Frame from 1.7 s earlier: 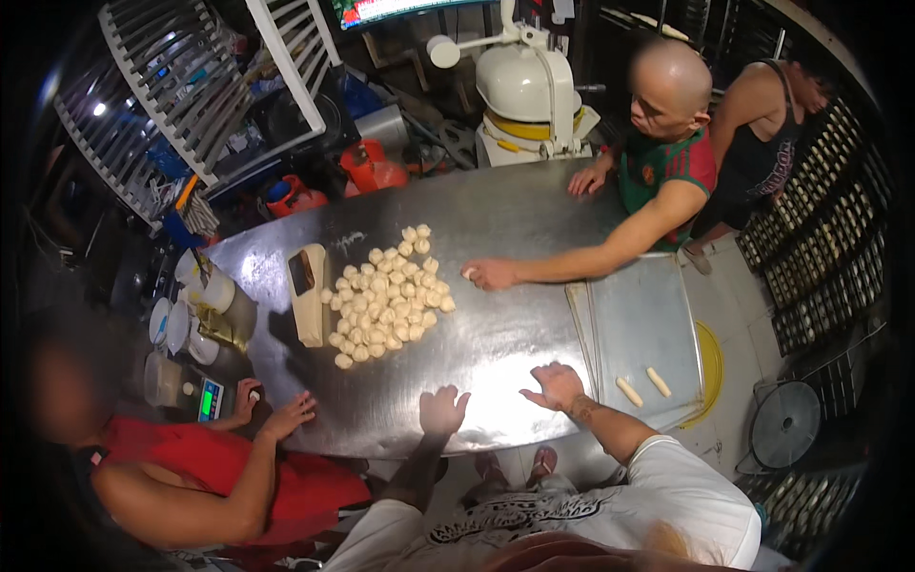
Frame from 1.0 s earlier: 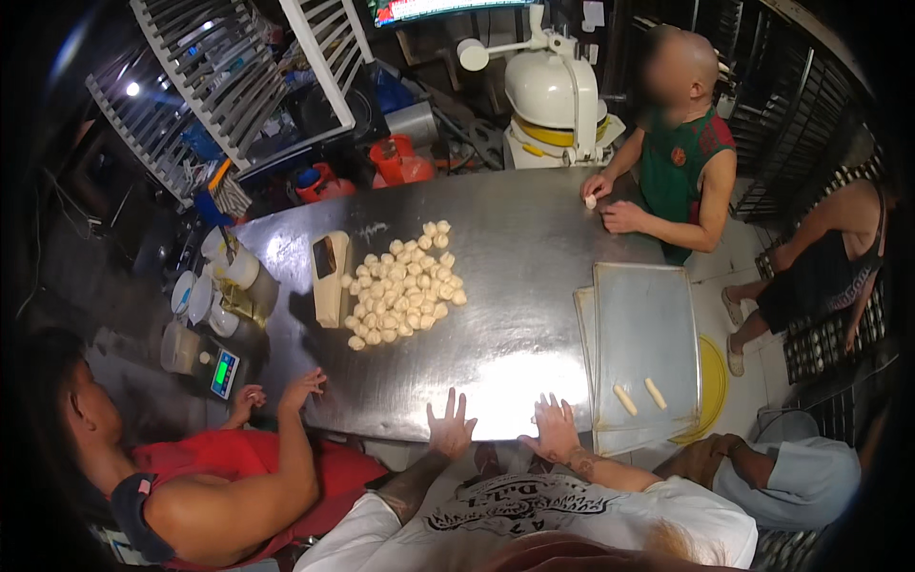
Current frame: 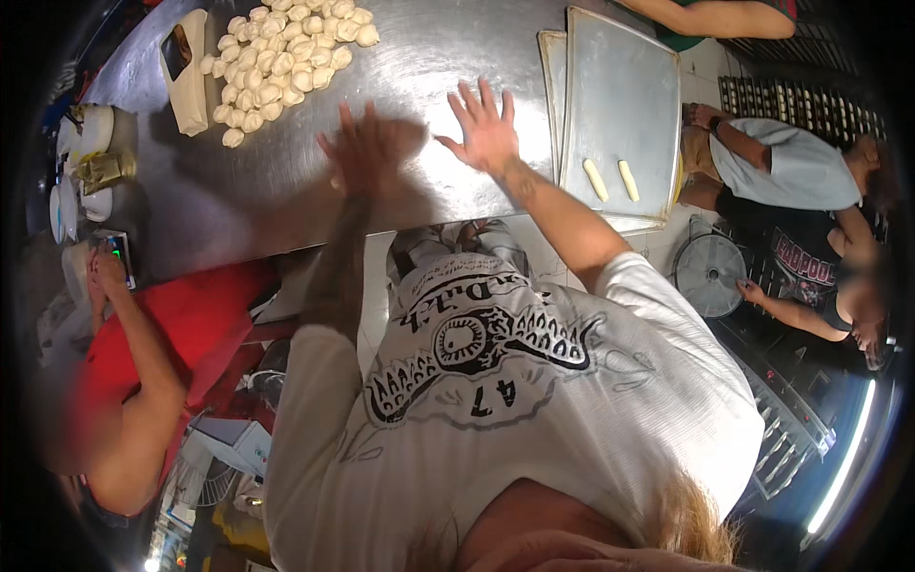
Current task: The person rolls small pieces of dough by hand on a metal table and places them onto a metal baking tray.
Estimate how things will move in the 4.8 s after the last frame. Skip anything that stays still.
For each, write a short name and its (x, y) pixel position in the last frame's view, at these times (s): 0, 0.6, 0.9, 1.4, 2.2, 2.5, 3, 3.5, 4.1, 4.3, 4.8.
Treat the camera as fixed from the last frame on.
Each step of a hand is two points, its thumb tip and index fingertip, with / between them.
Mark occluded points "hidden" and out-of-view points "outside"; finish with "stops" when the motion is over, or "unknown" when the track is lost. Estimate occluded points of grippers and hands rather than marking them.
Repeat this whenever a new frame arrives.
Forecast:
small dough piece: hidden hidden (365, 170) (554, 130) (565, 149) (566, 143) (564, 139) (576, 141) hidden hidden hidden
small dough piece: hidden hidden (470, 144) (586, 192) stops
small dough piece: (628, 180) (628, 180) (628, 180) (647, 180) (647, 185) (632, 180) (637, 184) (643, 189) stops
left hand: (387, 133)/(369, 106) (382, 128)/(362, 104) (365, 175)/(360, 157) (546, 124)/(527, 105) (552, 148)/(567, 140) (547, 142)/(563, 125) (518, 135)/(517, 117) (423, 227)/(412, 216) (378, 222)/(366, 210) (358, 245)/(348, 235) (367, 275)/(355, 267)
right hand: (438, 140)/(457, 96) (429, 144)/(437, 105) (477, 156)/(475, 139) (635, 190)/(640, 179) (637, 190)/(642, 181) (624, 189)/(633, 175) (606, 173)/(616, 158) (567, 145)/(577, 120) (339, 63)/(332, 33) (307, 95)/(294, 68) (301, 82)/(281, 71)

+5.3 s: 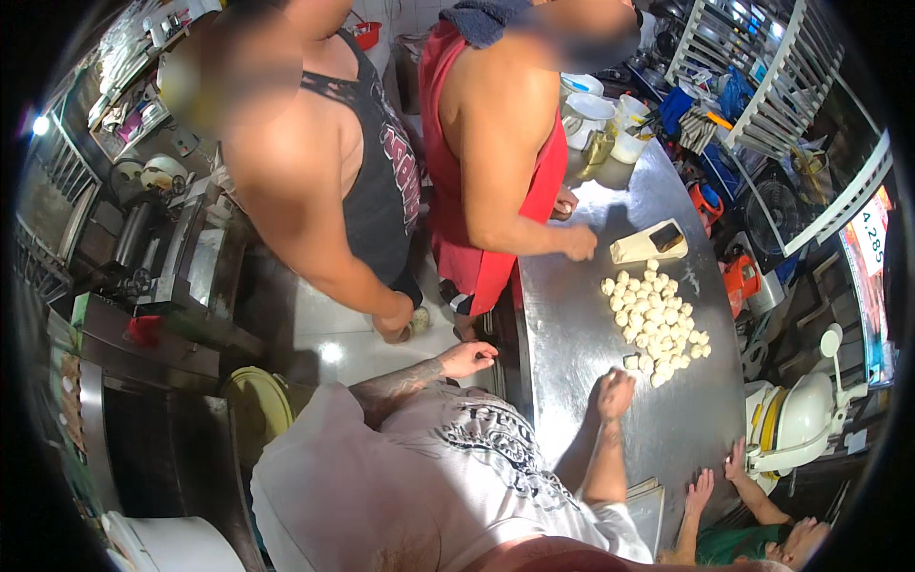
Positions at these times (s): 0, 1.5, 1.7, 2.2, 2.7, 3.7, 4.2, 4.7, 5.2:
small dough piece: (615, 372) (607, 392) (603, 396) (601, 418) (558, 450) (570, 463) hidden hidden hidden
small dough piece: hidden (640, 372) (640, 372) (640, 372) (636, 355) (578, 375) (574, 375) hidden hidden
left hand: (495, 363)/(499, 354) (377, 389)/(372, 395) (356, 410)/(347, 411) (538, 361)/(541, 358) (620, 366)/(630, 354) (565, 377)/(576, 369) (556, 376)/(564, 362) (568, 391)/(565, 377) (580, 386)/(576, 373)
right hand: (610, 376)/(619, 369) (596, 398)/(617, 390) (590, 398)/(612, 390) (593, 417)/(605, 421) (558, 442)/(562, 452) (566, 460)/(576, 461) (566, 456)/(577, 464) (578, 442)/(579, 451) (582, 443)/(583, 451)

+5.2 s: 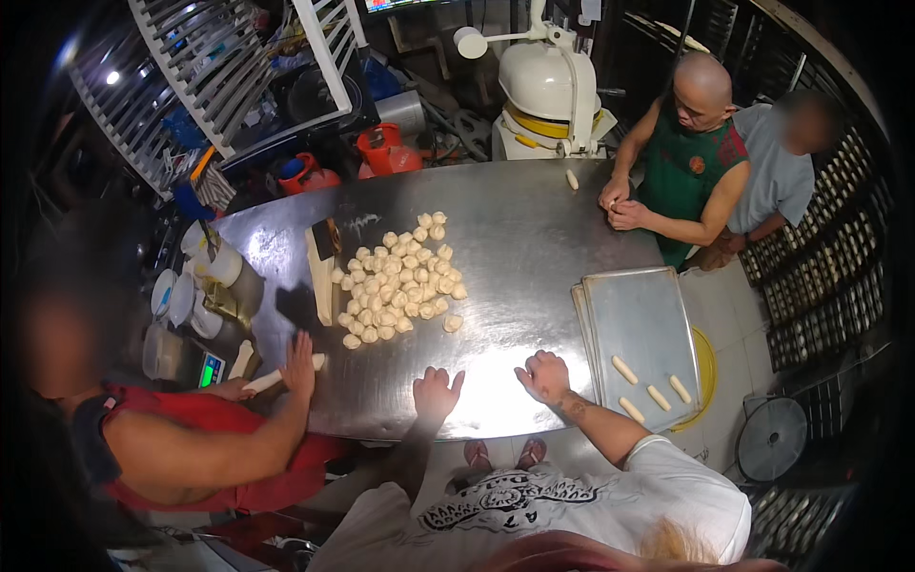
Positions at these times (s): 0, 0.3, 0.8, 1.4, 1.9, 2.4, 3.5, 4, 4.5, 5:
left hand: (458, 375)/(444, 378) (457, 368)/(444, 371) (452, 359)/(439, 367) (447, 374)/(436, 375) (447, 389)/(436, 380) (446, 378)/(435, 379) (455, 382)/(439, 376) (452, 390)/(442, 392) (456, 383)/(445, 355) (446, 370)/(426, 348)
right hand: (521, 372)/(531, 368) (520, 367)/(530, 366) (519, 355)/(529, 356) (524, 366)/(534, 355) (532, 380)/(541, 362) (533, 376)/(542, 367) (520, 379)/(535, 368) (528, 386)/(542, 370) (524, 388)/(542, 350) (511, 388)/(524, 353)

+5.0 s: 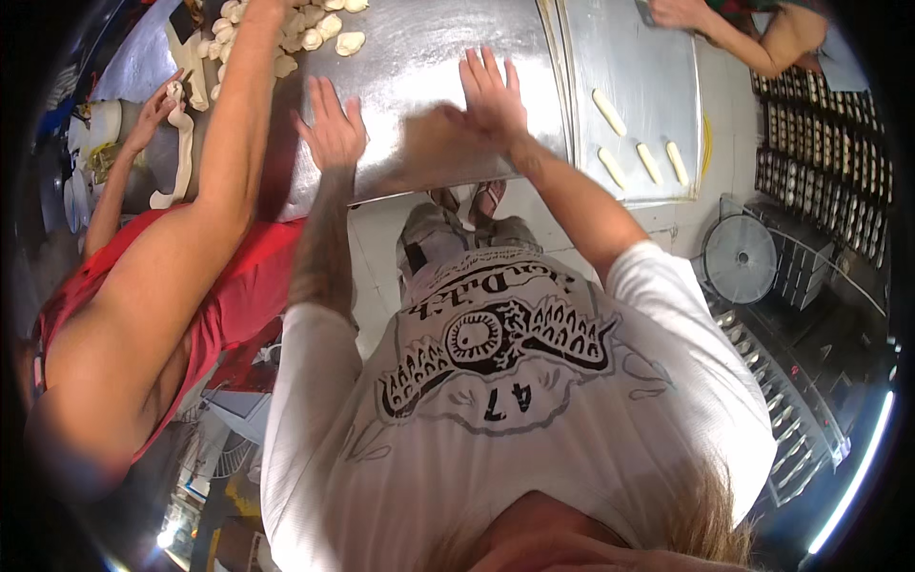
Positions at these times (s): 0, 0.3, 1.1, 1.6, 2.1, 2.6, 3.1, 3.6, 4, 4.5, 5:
small dough piece: hidden hidden hidden (505, 111) (675, 122) stops
small dough piece: hidden hidden hidden (360, 150) (637, 127) (644, 117) stops
small dough piece: hidden hidden hidden hidden hidden (370, 32) (333, 50) (523, 139) (518, 125) hidden hidden
small dough piece: hidden hidden hidden hidden hidden hidden hidden (349, 107) (338, 144) (349, 155) (360, 166)
left hand: (358, 106)/(327, 84) (372, 110)/(349, 84) (373, 89)/(362, 65) (355, 159)/(352, 135) (624, 117)/(609, 97) (510, 101)/(543, 104) (326, 97)/(311, 89) (349, 106)/(339, 96) (357, 142)/(329, 135) (382, 112)/(361, 118) (368, 87)/(354, 98)
right hand: (450, 118)/(466, 72) (450, 113)/(468, 65) (446, 97)/(456, 55) (513, 125)/(508, 108) (694, 133)/(695, 121) (541, 168)/(531, 125) (362, 53)/(359, 35) (528, 137)/(535, 121) (508, 116)/(519, 100) (470, 96)/(486, 92) (464, 84)/(481, 84)

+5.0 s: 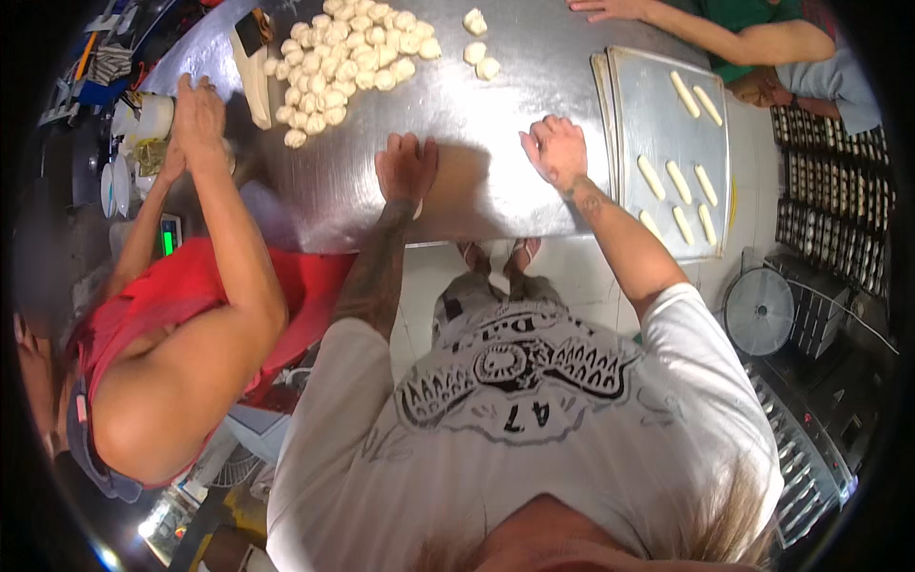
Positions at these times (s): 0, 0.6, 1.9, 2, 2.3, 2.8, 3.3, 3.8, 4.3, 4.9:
small dough piece: hidden hidden hidden hidden (560, 217) hidden hidden hidden (674, 135) (685, 138)
small dough piece: (417, 209) (415, 176) (419, 211) (418, 206) hidden hidden hidden hidden (457, 173) (651, 132)
left hand: (431, 132)/(416, 141) (422, 150)/(406, 143) (427, 179)/(411, 184) (424, 173)/(408, 177) (427, 204)/(418, 173) (431, 169)/(409, 138) (432, 144)/(412, 114) (427, 126)/(411, 102) (455, 183)/(436, 160) (628, 129)/(622, 127)
right hand: (521, 139)/(535, 140) (530, 136)/(545, 122) (534, 176)/(556, 157) (531, 169)/(551, 146) (542, 228)/(566, 180) (525, 190)/(541, 143) (507, 145)/(526, 103) (503, 136)/(518, 97) (656, 142)/(663, 124) (670, 194)/(670, 176)

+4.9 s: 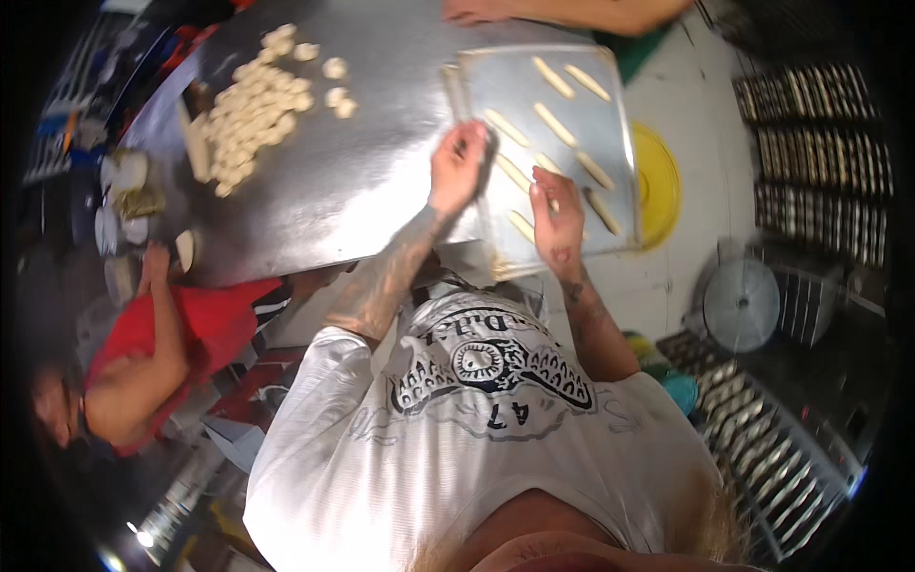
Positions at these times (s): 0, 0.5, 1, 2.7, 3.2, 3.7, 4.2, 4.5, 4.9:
small dough piece: hidden (300, 118) (386, 167) hidden hidden hidden hidden hidden hidden
small dough piece: hidden (296, 174) (313, 178) (325, 235) (322, 235) stops
left hand: (483, 132)/(484, 131) (306, 164)/(296, 153) (316, 178)/(308, 176) (326, 176)/(313, 184) (325, 187)/(313, 178) (318, 185)/(311, 192) (322, 190)/(313, 198) (320, 184)/(313, 190) (327, 202)/(316, 207)
right hand: (532, 190)/(534, 171) (316, 141)/(311, 119) (379, 174)/(391, 159) (385, 166)/(409, 167) (390, 182)/(401, 151) (398, 194)/(409, 166) (400, 193)/(413, 171) (394, 185)/(410, 163) (398, 190)/(417, 169)

